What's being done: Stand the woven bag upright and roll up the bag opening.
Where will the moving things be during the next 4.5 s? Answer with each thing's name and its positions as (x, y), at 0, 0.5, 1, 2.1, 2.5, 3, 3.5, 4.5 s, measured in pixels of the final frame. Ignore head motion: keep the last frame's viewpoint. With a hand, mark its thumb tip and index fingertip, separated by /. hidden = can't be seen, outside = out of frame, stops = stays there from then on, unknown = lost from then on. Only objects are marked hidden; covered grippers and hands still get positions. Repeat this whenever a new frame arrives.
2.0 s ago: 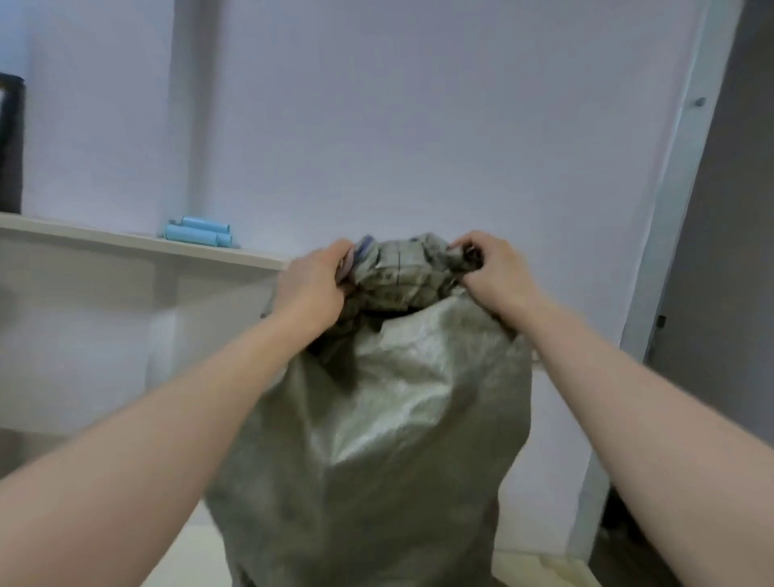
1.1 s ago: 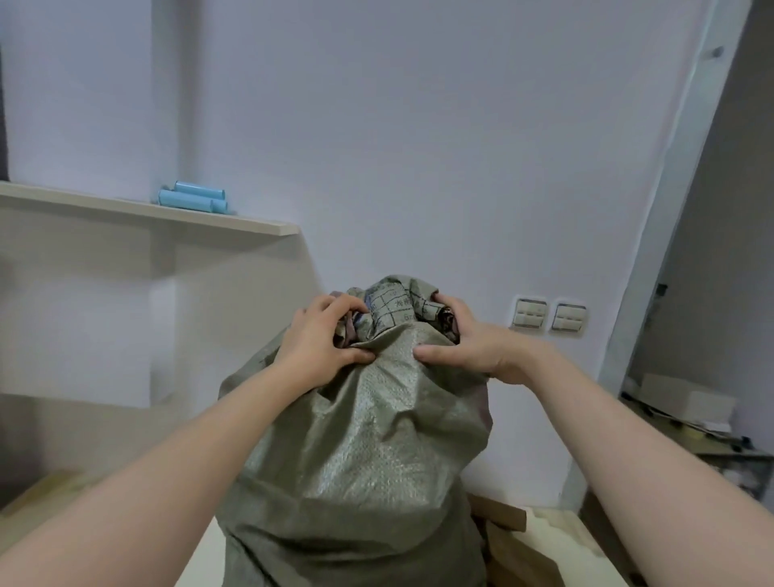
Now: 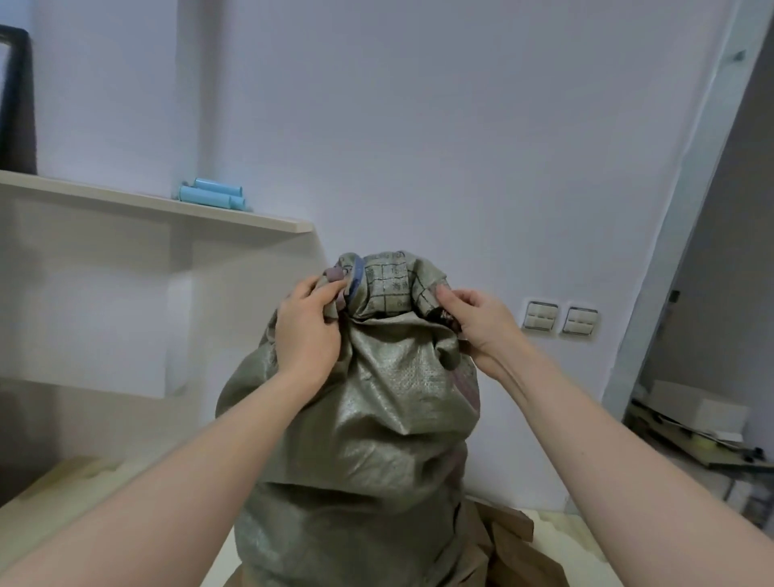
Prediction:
green woven bag: (357, 424) (348, 451) (366, 430) (340, 473) (342, 457) (359, 431) (354, 444) (364, 443)
left hand: (326, 305)/(343, 275) (350, 359)/(317, 310) (349, 297)/(308, 222) (354, 411)/(329, 340) (338, 352)/(339, 307) (388, 332)/(323, 278) (377, 359)/(339, 299) (395, 364)/(346, 282)
right hand: (430, 283)/(435, 293) (422, 367)/(423, 324) (456, 309)/(447, 275) (397, 384)/(412, 359) (414, 358)/(419, 322) (442, 347)/(443, 314) (437, 376)/(444, 354) (424, 357)/(434, 320)

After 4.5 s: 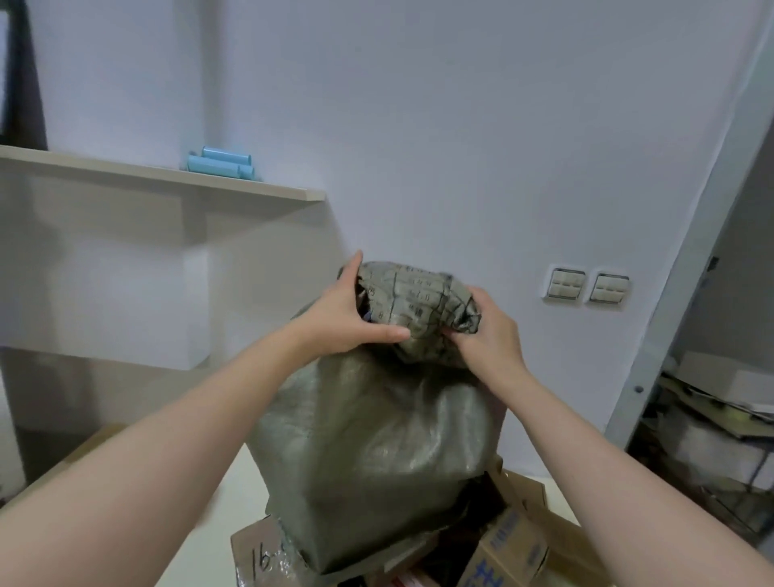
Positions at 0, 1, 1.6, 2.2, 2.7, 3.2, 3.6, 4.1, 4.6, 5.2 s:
green woven bag: (381, 411) (390, 402) (390, 378) (387, 417) (379, 396) (405, 375) (407, 372) (421, 373) (356, 360) (331, 363)
left hand: (411, 331)/(359, 248) (392, 330)/(373, 276) (373, 275)/(379, 233) (411, 330)/(363, 272) (441, 341)/(377, 265) (434, 313)/(357, 221) (431, 351)/(362, 285) (422, 357)/(384, 291) (408, 389)/(418, 326) (376, 436)/(336, 300)
right hand: (442, 324)/(453, 286) (438, 340)/(460, 284) (457, 314)/(473, 283) (456, 348)/(474, 312) (439, 314)/(482, 300) (463, 307)/(492, 274) (465, 318)/(480, 299) (436, 350)/(436, 345) (405, 333)/(441, 341) (408, 369)/(412, 344)

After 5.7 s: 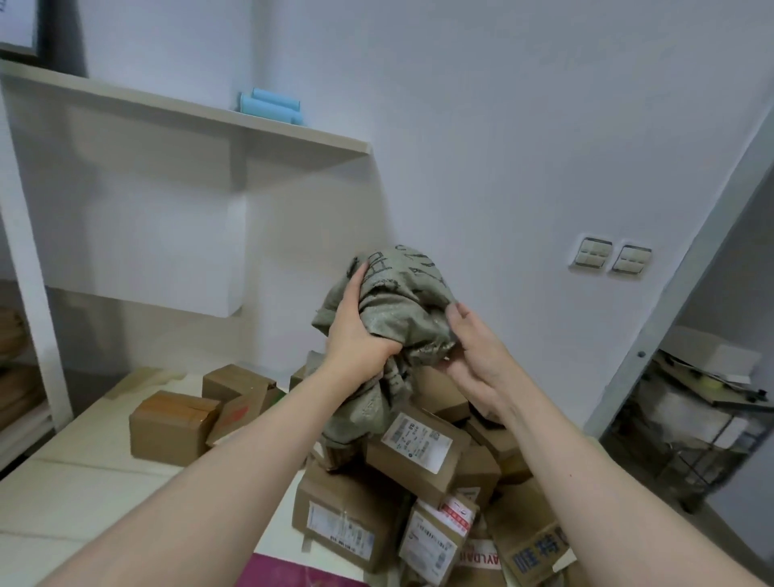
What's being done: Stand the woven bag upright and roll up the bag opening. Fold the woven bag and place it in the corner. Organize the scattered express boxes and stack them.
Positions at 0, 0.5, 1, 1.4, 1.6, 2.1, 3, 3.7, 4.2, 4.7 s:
green woven bag: (387, 327) (343, 284) (337, 319) (305, 341) (258, 351) (186, 337) (167, 369) (130, 364) stops
brown box with large white label: (417, 450) (417, 450) (417, 450) (417, 450) (417, 450) (417, 450) (417, 450) (421, 455) (243, 498) (151, 580)
small box with purple-logo label: hidden hidden hidden hidden hidden hidden hidden hidden (401, 431) (385, 417)
left hand: (414, 334)/(366, 259) (372, 291)/(288, 231) (416, 402)/(366, 313) (256, 302)/(213, 274) (191, 325)/(144, 288) (130, 332)/(74, 308) (152, 368)/(112, 366) (430, 412)/(426, 385) (339, 431)/(304, 425) (408, 443)/(405, 421)
right hand: (445, 303)/(433, 302) (431, 342)/(409, 340) (375, 338)/(388, 320) (292, 342)/(316, 315) (207, 342)/(249, 329) (148, 335)/(171, 319) (180, 376)/(189, 368) (431, 417)/(449, 396) (342, 473)/(341, 447) (407, 436)/(406, 419)

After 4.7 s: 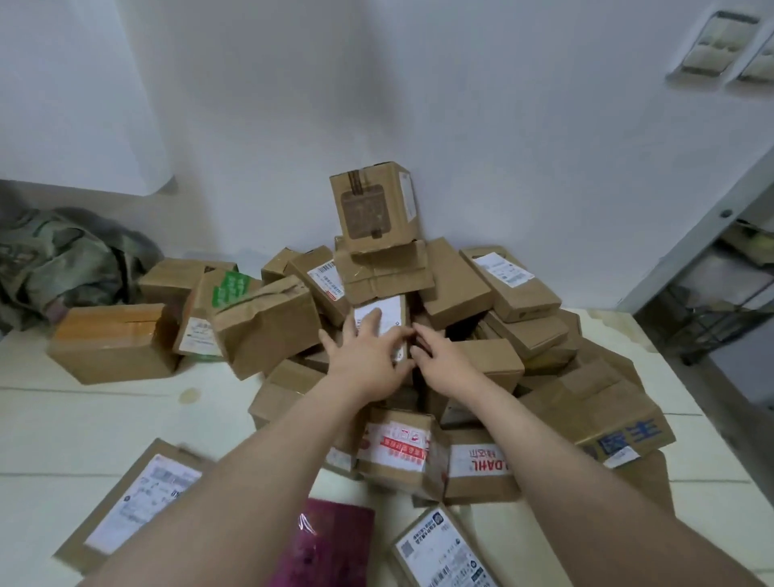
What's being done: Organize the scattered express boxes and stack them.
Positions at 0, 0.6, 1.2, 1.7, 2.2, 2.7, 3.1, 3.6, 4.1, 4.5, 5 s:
small box with red and white tape: (399, 450) (399, 450) (399, 450) (399, 450) (399, 450) (399, 450) (399, 450) (399, 450) (399, 450) (399, 450) (347, 553)
box with tree logo and window: (376, 207) (376, 207) (376, 207) (390, 250) (341, 308) (330, 323) (330, 323) (325, 326) (261, 319) (259, 336) (259, 336)
flat box with white label and round logo: (509, 281) (509, 281) (509, 281) (509, 281) (554, 304) (604, 324) stops
square brown mailer box: (484, 369) (492, 381) (497, 451) stops
long plain brown box: (451, 282) (451, 282) (451, 282) (451, 282) (451, 282) (423, 287) (412, 285) (475, 368) (482, 396) stops
small box with purple-logo label: (381, 324) (251, 348) (101, 459) stops
plain brown box with clear tape: (383, 269) (383, 269) (383, 269) (383, 269) (271, 368) (268, 389) (268, 389) (268, 389) (190, 391) (156, 409) (119, 457)
chunky plain brown box: hidden hidden (418, 338) (418, 338) (418, 338) (431, 324) (441, 313) (423, 317) (424, 305) (399, 311) (399, 311)
left hand: (412, 355)/(409, 326) (322, 368)/(309, 345) (421, 435)/(386, 438) (447, 265)/(456, 243) (377, 335)/(348, 324) (443, 335)/(451, 296) (437, 348)/(443, 319) (394, 359)/(393, 331) (285, 404)/(278, 366) (233, 379)/(223, 385) (266, 550)/(270, 436)
right hand: (411, 344)/(410, 322) (395, 355)/(398, 344) (488, 448)/(496, 434) (430, 289)/(444, 251) (488, 346)/(488, 311) (459, 369)/(452, 348) (483, 353)/(487, 329) (425, 372)/(418, 351) (391, 360)/(398, 340) (260, 462)/(277, 404) outside/(315, 483)

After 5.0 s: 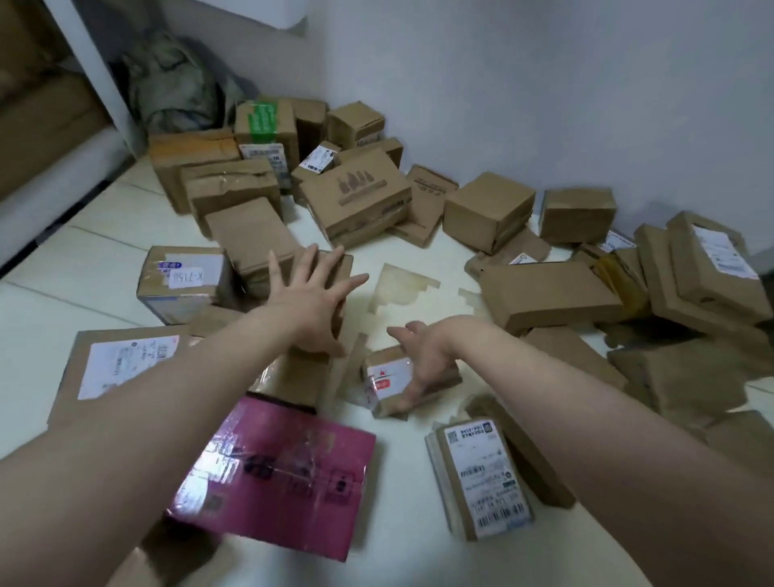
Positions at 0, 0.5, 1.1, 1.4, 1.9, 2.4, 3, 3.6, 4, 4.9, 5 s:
small box with red and white tape: (405, 378) (388, 350) (383, 336) (383, 336) hidden hidden hidden hidden hidden hidden hidden
box with AYLDAHL tape: (526, 454) (530, 450) (526, 401) (526, 401) (526, 401) (526, 401) (526, 401) (526, 401) (526, 401) hidden hidden
flat box with white label and round logo: (720, 264) (720, 264) (720, 264) (734, 266) (765, 286) (770, 334) (754, 353) (711, 361) (711, 359) (695, 310) (688, 310)
small box with yellow-marked white label: hidden (761, 353) (761, 353) (761, 353) (761, 353) (761, 353) outside (753, 370) (752, 391) (743, 323) (741, 320)
thin flat box with side label: (671, 290) (671, 290) (671, 290) (671, 290) (726, 265) (722, 317) (687, 405) stops
box with yellow tape: (619, 281) (619, 281) (619, 281) (619, 281) (693, 263) (741, 312) outside stops
box with blue lettering: (683, 381) (683, 381) (697, 383) (726, 427) stops
square brown mailer box: (574, 357) (588, 379) (697, 444) outside outside outside outside outside outside hidden hidden
left hand: (347, 349)/(363, 268) (413, 335)/(430, 258) (648, 406)/(636, 359) (684, 294)/(650, 282) (761, 278)/(729, 253) outside/(748, 332) outside (766, 372)/(717, 294) (770, 369)/(719, 300) (733, 321)/(723, 266) (719, 338)/(715, 298)
right hand: (398, 406)/(388, 322) (493, 374)/(522, 340) (683, 459)/(665, 420) (733, 311)/(724, 284) (726, 314)/(742, 286) outside outside (768, 397)/(769, 339) (756, 387)/(771, 354) (768, 349)/outside (753, 348)/(767, 329)

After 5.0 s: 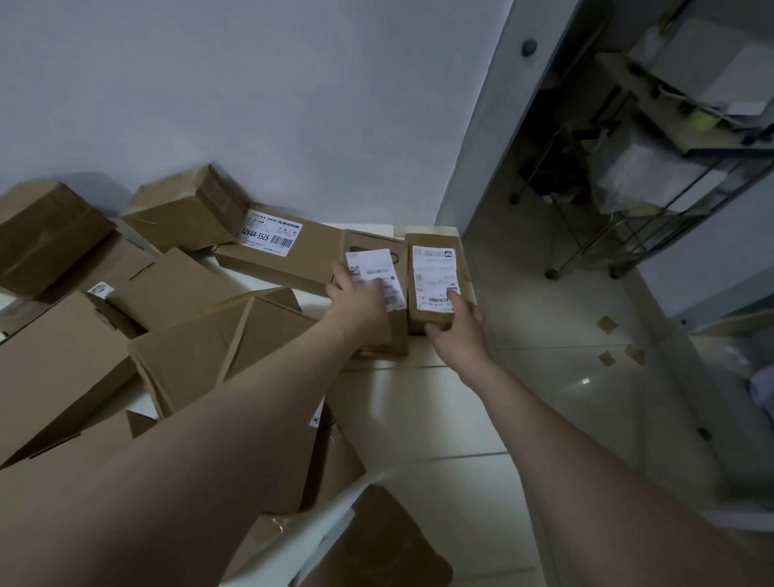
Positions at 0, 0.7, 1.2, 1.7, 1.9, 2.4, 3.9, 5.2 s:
flat box with white label and round logo: (376, 288) (371, 269) (372, 264) (372, 264) (368, 267) (360, 272) stops
small box with yellow-marked white label: (437, 281) (439, 268) (439, 268) (439, 268) (440, 267) (419, 247) stops
flat box with bold-number label: (284, 247) (285, 248) (285, 250) (267, 264) (281, 266) (294, 262) stops
small taped cardboard box: (186, 209) (186, 209) (186, 209) (186, 209) (186, 209) (186, 209) (160, 219) (161, 261)
thin flat box with side label: (276, 387) (276, 387) (276, 387) (276, 387) (276, 387) (276, 387) (276, 387) (336, 396)
box with yellow tape: (187, 357) (187, 357) (187, 357) (187, 357) (187, 357) (187, 357) (187, 357) (114, 584)
left hand: (377, 326)/(374, 270) (312, 330)/(314, 283) (268, 285)/(250, 266) (263, 277)/(232, 268) (285, 331)/(267, 271) (254, 311)/(280, 276) (165, 222)/(144, 237) (241, 471)/(219, 376)
right hand: (431, 321)/(451, 287) (363, 298)/(357, 288) (303, 268)/(326, 237) (273, 282)/(299, 267) (340, 279)/(360, 254) (358, 300)/(402, 263) (218, 247)/(207, 222) (340, 457)/(354, 399)

